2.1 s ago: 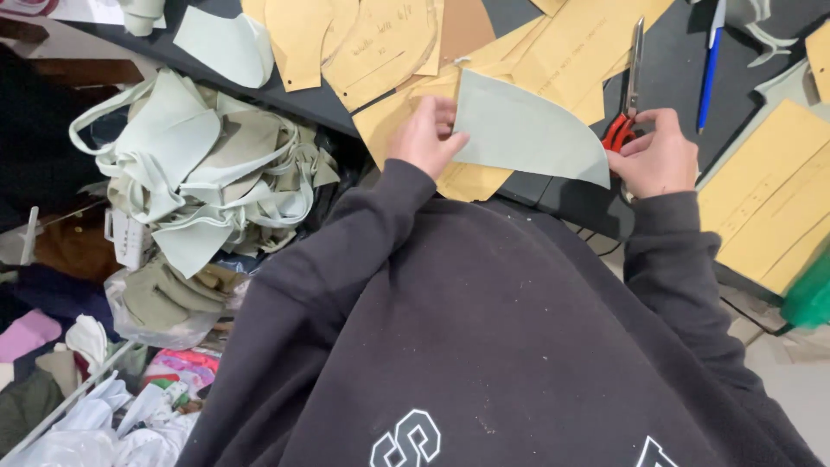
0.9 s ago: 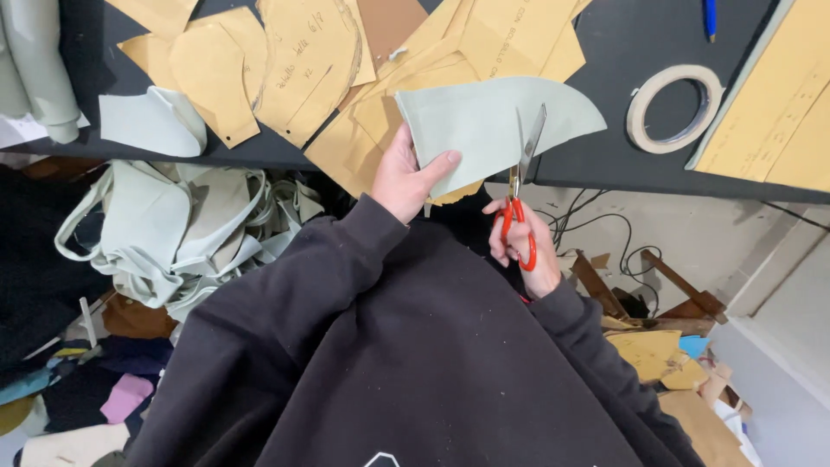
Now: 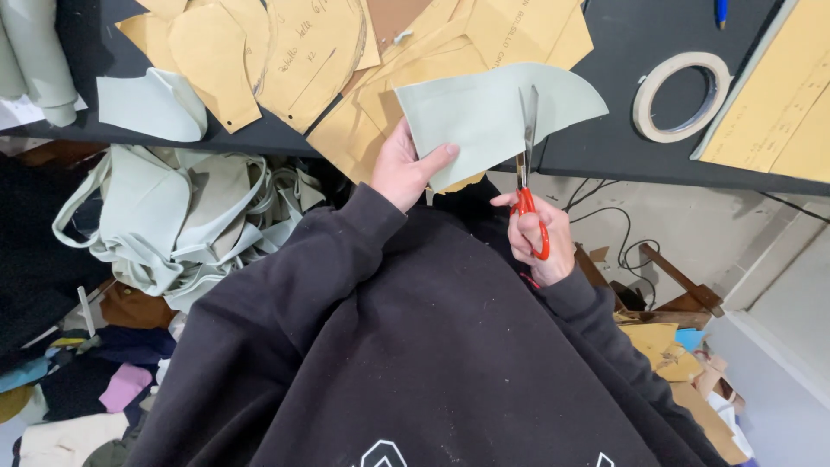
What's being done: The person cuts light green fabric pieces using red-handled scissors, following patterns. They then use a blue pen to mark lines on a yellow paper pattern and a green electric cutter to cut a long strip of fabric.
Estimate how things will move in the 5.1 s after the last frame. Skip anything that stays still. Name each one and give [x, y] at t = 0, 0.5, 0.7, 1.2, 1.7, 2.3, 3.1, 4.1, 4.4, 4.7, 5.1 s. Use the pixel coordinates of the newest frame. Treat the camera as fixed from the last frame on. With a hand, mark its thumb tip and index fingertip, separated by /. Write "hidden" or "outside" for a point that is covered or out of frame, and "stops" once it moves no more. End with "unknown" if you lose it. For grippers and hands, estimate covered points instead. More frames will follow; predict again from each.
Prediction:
red-handled scissors: [524, 175] [519, 179] [520, 167] [518, 160] [489, 141] [509, 128] [494, 125] [484, 129] [484, 132] [470, 126] [473, 126]
light green rounded fabric piece: [469, 123] [463, 124] [459, 128] [441, 123] [422, 120] [412, 113] [412, 123] [405, 126] stops
small pointed light green fabric offcut: hidden hidden [560, 94] [545, 87] [505, 81] [496, 73] [477, 80] [467, 76] [465, 74] [462, 73] [456, 68]
left hand: [454, 147]/[442, 112] [446, 147]/[440, 115] [449, 154]/[442, 119] [430, 144]/[422, 110] [421, 128]/[425, 105] [404, 122]/[403, 99] [408, 132]/[414, 113] [408, 125]/[411, 111] [404, 117]/[407, 105] [412, 121]/[415, 109] [402, 111]/[407, 102]
right hand: [532, 209]/[497, 203] [521, 216]/[498, 207] [545, 191]/[495, 192] [515, 203]/[506, 190] [512, 164]/[473, 171] [532, 184]/[513, 154] [515, 183]/[492, 148] [508, 188]/[496, 151] [507, 187]/[498, 155] [498, 186]/[483, 144] [491, 185]/[485, 154]

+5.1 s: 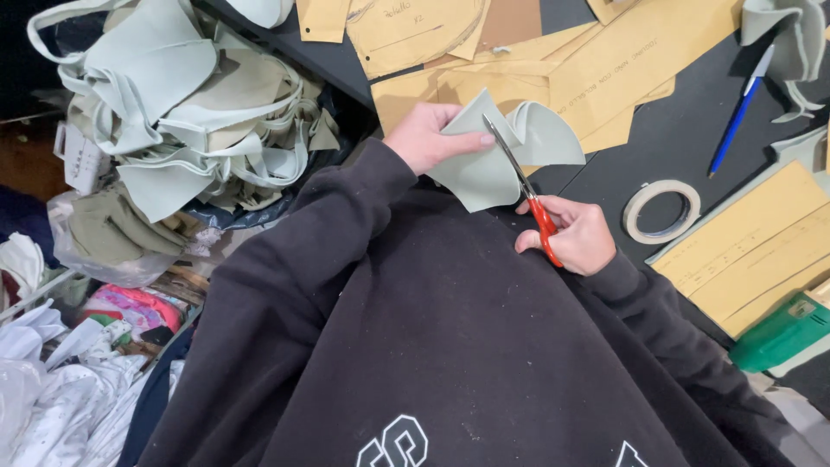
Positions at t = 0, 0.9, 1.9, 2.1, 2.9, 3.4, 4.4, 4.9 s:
light green rounded fabric piece: [476, 157] [479, 156] [465, 162] [467, 165] [469, 170] [472, 162] [477, 167] [482, 184]
left hand: [488, 144]/[486, 137] [493, 140]/[494, 132] [485, 152]/[489, 132] [486, 159]/[489, 140] [491, 162]/[494, 146] [487, 146]/[490, 138] [497, 137]/[495, 131] [504, 150]/[497, 149]
right hand: [516, 242]/[520, 213] [508, 235]/[512, 206] [536, 254]/[526, 209] [536, 259]/[533, 211] [511, 254]/[529, 191] [516, 245]/[533, 204] [512, 237]/[516, 204] [515, 234]/[518, 189]

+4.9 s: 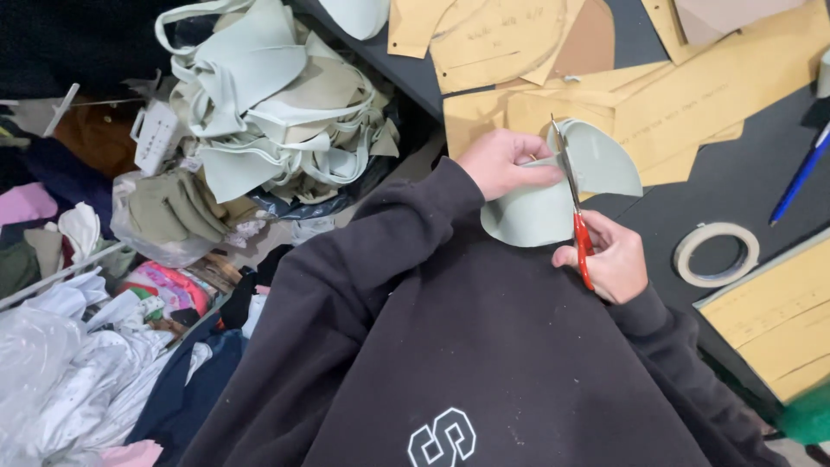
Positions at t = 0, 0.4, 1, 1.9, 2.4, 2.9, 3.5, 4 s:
red-handled scissors: [576, 208] [572, 198] [630, 191] [696, 193] [638, 151] [650, 159] [651, 155] [650, 165]
small pointed light green fabric offcut: [602, 160] [601, 157] [595, 166] [606, 132] hidden hidden hidden hidden
bunch of light green fabric scraps: [253, 84] [253, 84] [253, 84] [253, 84] [253, 84] [275, 75] [205, 95] [273, 87]
left hand: [557, 175]/[548, 174] [550, 169]/[544, 169] outside [584, 141]/[591, 122] [235, 132]/[187, 115] [263, 101]/[253, 77] [176, 103]/[167, 85] [199, 119]/[183, 100]
right hand: [552, 258]/[560, 215] [550, 251]/[560, 215] [596, 242]/[606, 210] [645, 226]/[660, 201] [605, 191]/[623, 172] [609, 195]/[628, 181] stops

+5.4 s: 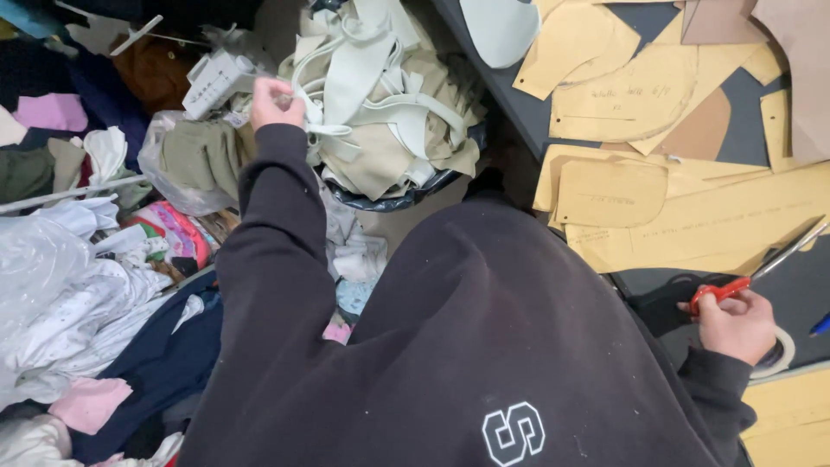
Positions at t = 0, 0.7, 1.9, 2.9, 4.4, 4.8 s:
red-handled scissors: [760, 271] [756, 275] [822, 286] stops
light green rounded fabric piece: hidden hidden hidden hidden [801, 223] outside
long light green fabric scrap with flared ends: hidden [338, 62] [694, 187] [615, 147] [637, 157] [657, 160]
left hand: [298, 99]/[284, 90] [330, 93]/[325, 80] [634, 165]/[639, 141] outside [623, 158]/[635, 135] [631, 160]/[630, 143]
right hand: [707, 290]/[729, 291] [719, 306]/[734, 294] [723, 214]/[750, 199] [760, 247]/[806, 244] [825, 244]/outside outside

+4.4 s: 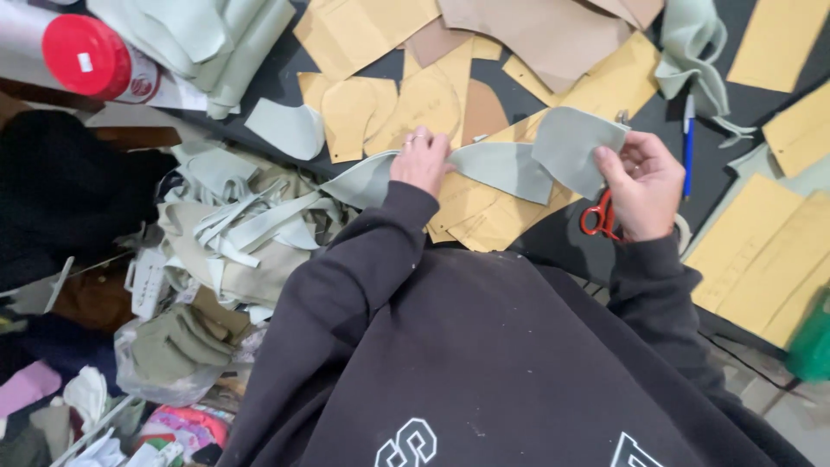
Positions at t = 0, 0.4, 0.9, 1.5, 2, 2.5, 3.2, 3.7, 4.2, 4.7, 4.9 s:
light green rounded fabric piece: [576, 149] [587, 93] stops
long light green fabric scrap with flared ends: [454, 166] [461, 164] [205, 260] [149, 312] hidden hidden hidden hidden hidden hidden hidden
crumpled light green fabric strip: [691, 54] [691, 54] [777, 55] [454, 159] [250, 243] hidden hidden hidden hidden hidden hidden
green electric fabric cutter: [813, 342] [813, 342] [813, 342] [813, 342] [813, 342] outside outside outside outside stops
short yellow paper pattern with punched hole: [801, 130] [801, 130] [801, 130] [801, 130] [801, 130] [801, 130] [801, 130] [801, 130] [801, 130] [687, 135] [676, 134]
left hand: [453, 168]/[444, 151] [450, 172]/[438, 162] [144, 301]/[139, 303] [393, 341]/[311, 183] [236, 263]/[183, 228] [566, 238]/[596, 217] [679, 151]/[694, 116] [688, 147]/[694, 107] [679, 140]/[696, 109] [652, 134]/[661, 124] [583, 143]/[592, 132]
right hand: [606, 151]/[616, 137] [665, 77]/[707, 40] outside [430, 271]/[418, 234] [574, 243]/[577, 227] [810, 340]/[823, 343] [800, 361]/outside [809, 373]/outside [790, 224]/[792, 215] [732, 143]/[750, 137] [726, 150]/[748, 140]

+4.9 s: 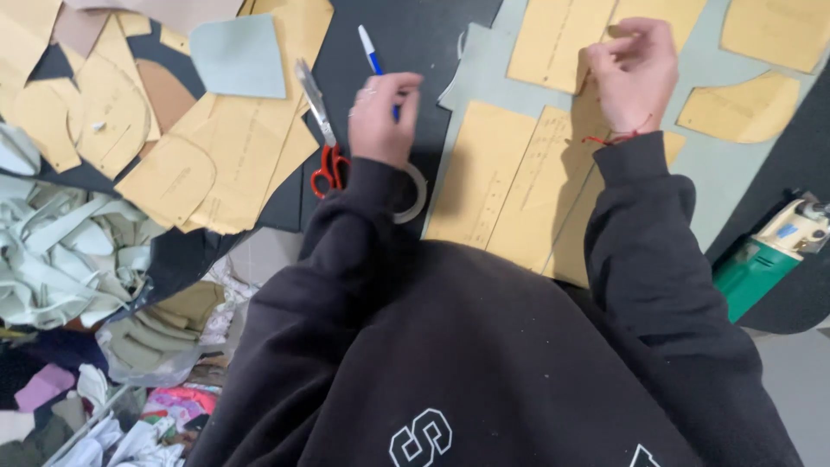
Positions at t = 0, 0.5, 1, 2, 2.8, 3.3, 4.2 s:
red-handled scissors: [328, 140] [321, 124] [353, 116] [326, 104] stops
blue pen with white cap: [373, 60] [366, 50] [705, 201] [700, 241] [538, 172] [537, 155] [667, 183]
roll of masking tape: [407, 192] [389, 181] [380, 184] [364, 166] stops
long yellow paper pattern with rows of numbers: [477, 175] [477, 175] [477, 175] [523, 167] [375, 112] [366, 122] [366, 122]
long plain yellow paper pattern: [573, 240] [573, 240] [573, 240] [654, 201] [501, 150] [501, 139] [500, 142]
left hand: [412, 95]/[415, 80] [383, 167]/[370, 151] [382, 166]/[383, 146] [490, 183]/[485, 158] [349, 140]/[324, 115] [466, 230]/[478, 204] [455, 204]/[461, 171]
right hand: [592, 55]/[616, 36] [370, 85]/[399, 69] [673, 203]/[658, 205] [672, 228]/[674, 228] [522, 176]/[539, 152] [526, 161]/[547, 134] [658, 174]/[640, 186]

